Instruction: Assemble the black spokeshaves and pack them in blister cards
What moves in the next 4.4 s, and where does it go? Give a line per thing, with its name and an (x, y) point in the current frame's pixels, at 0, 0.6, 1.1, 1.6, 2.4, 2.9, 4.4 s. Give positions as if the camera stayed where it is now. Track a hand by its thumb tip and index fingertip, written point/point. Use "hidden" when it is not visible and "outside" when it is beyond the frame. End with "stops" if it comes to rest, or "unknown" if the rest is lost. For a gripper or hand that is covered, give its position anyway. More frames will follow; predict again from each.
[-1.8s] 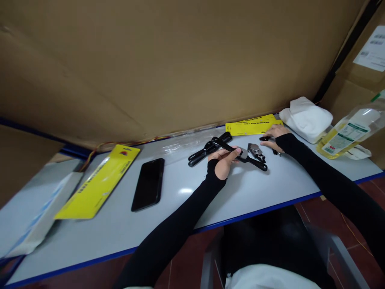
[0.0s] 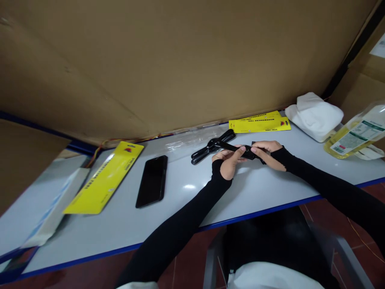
black spokeshave body: (248, 153) (248, 155) (247, 155) (243, 152) (237, 147) (245, 153) (249, 155)
small black spokeshave cap: (248, 150) (248, 151) (247, 152) (244, 149) (238, 144) (246, 150) (249, 151)
small silver screw: hidden hidden hidden hidden hidden (257, 145) (251, 151)
left hand: (246, 146)/(242, 149) (248, 147)/(243, 152) (247, 147)/(242, 149) (242, 144)/(238, 146) (237, 141)/(232, 140) (244, 144)/(240, 146) (251, 149)/(247, 149)
right hand: (250, 149)/(255, 158) (250, 148)/(258, 158) (250, 148)/(258, 158) (261, 134)/(258, 142) (264, 150)/(263, 154) (257, 144)/(256, 133) (245, 155)/(253, 151)

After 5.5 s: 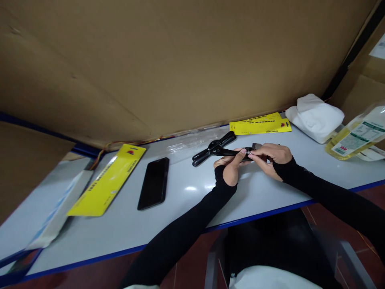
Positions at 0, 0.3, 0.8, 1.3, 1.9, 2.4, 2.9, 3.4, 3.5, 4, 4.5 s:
right hand: (250, 155)/(252, 157) (252, 155)/(252, 155) (252, 156)/(260, 167) (250, 155)/(250, 155) (254, 158)/(254, 158) (256, 160)/(248, 148) (255, 160)/(257, 161) (254, 161)/(254, 158) (254, 161)/(249, 146) (254, 161)/(249, 154) (253, 163)/(261, 168)

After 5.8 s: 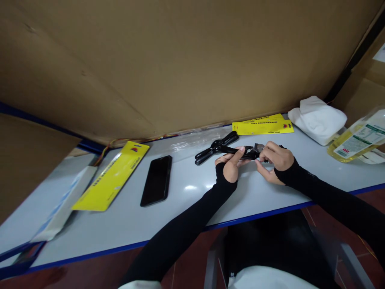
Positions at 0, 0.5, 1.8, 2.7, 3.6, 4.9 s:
left hand: (247, 146)/(243, 150) (247, 146)/(243, 149) (247, 146)/(243, 148) (249, 148)/(244, 149) (249, 149)/(246, 150) (256, 153)/(253, 152)
right hand: (258, 160)/(259, 161) (257, 162)/(251, 149) (257, 161)/(250, 151) (256, 161)/(257, 161) (256, 154)/(250, 146) (257, 153)/(260, 159)

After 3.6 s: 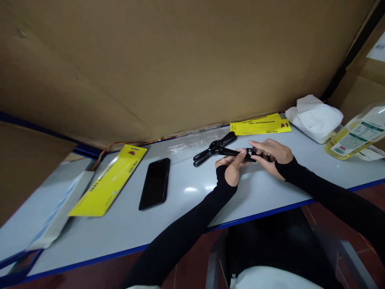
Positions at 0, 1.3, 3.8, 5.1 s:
black spokeshave body: (248, 155) (252, 157) (254, 124) (279, 116)
small black spokeshave cap: (249, 151) (252, 153) (254, 121) (281, 114)
clear plastic blister shell: (199, 141) (199, 141) (201, 129) (241, 157)
left hand: (247, 149)/(245, 150) (254, 153)/(251, 153) (210, 137)/(212, 136) (245, 154)/(234, 145)
right hand: (254, 155)/(248, 147) (256, 153)/(259, 159) (249, 124)/(261, 127) (270, 112)/(277, 116)

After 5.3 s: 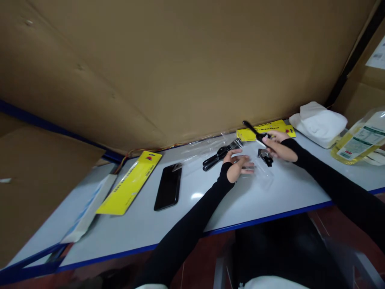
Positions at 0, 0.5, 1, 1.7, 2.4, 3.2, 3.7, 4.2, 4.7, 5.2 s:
black spokeshave body: (263, 139) (250, 157) (251, 158) (253, 164) (250, 169) (249, 169) (244, 182) (235, 189) (233, 194) (238, 197)
small black spokeshave cap: (264, 136) (251, 155) hidden hidden hidden hidden hidden hidden hidden hidden
clear plastic blister shell: (248, 161) (251, 163) (252, 164) (255, 166) (250, 171) (251, 171) (243, 186) (229, 196) (229, 200) (235, 203)
yellow backing card: (266, 133) (266, 133) (266, 133) (266, 133) (267, 134) (271, 132) (280, 140) (293, 152) (293, 156) (266, 170)
left hand: (249, 156)/(239, 151) (252, 153)/(244, 152) (251, 152)/(246, 153) (255, 159)/(249, 156) (255, 160)/(247, 157) (256, 160)/(248, 157) (254, 180)/(252, 172) (244, 190)/(249, 178) (244, 196)/(249, 183) (251, 195)/(258, 176)
right hand: (258, 138)/(262, 138) (252, 162)/(250, 156) (255, 162)/(250, 158) (263, 148)/(261, 146) (268, 141)/(275, 129) (271, 137)/(275, 129) unknown

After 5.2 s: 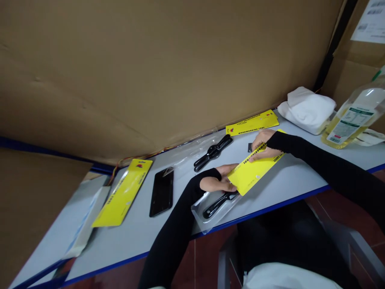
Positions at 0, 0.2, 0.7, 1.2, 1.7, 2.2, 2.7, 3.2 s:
black spokeshave body: (227, 195) (233, 182) (230, 200) hidden hidden hidden hidden hidden
clear plastic blister shell: (219, 204) (227, 190) (228, 204) hidden hidden hidden hidden hidden
yellow backing card: (257, 164) (253, 146) (237, 164) (235, 172) (241, 147) (245, 131) (248, 125) (246, 130)
left hand: (239, 192)/(248, 171) (242, 167)/(246, 161) (235, 149)/(245, 149) (241, 159)/(243, 155) (216, 151)/(231, 140) (228, 157)/(222, 129) (227, 155)/(219, 135) (226, 154)/(218, 133)
right hand: (248, 162)/(255, 158) (249, 126)/(256, 119) (244, 144)/(248, 132) (241, 149)/(247, 134) (248, 122)/(259, 114) (263, 106)/(274, 104) (266, 102)/(278, 100) (260, 112)/(274, 102)

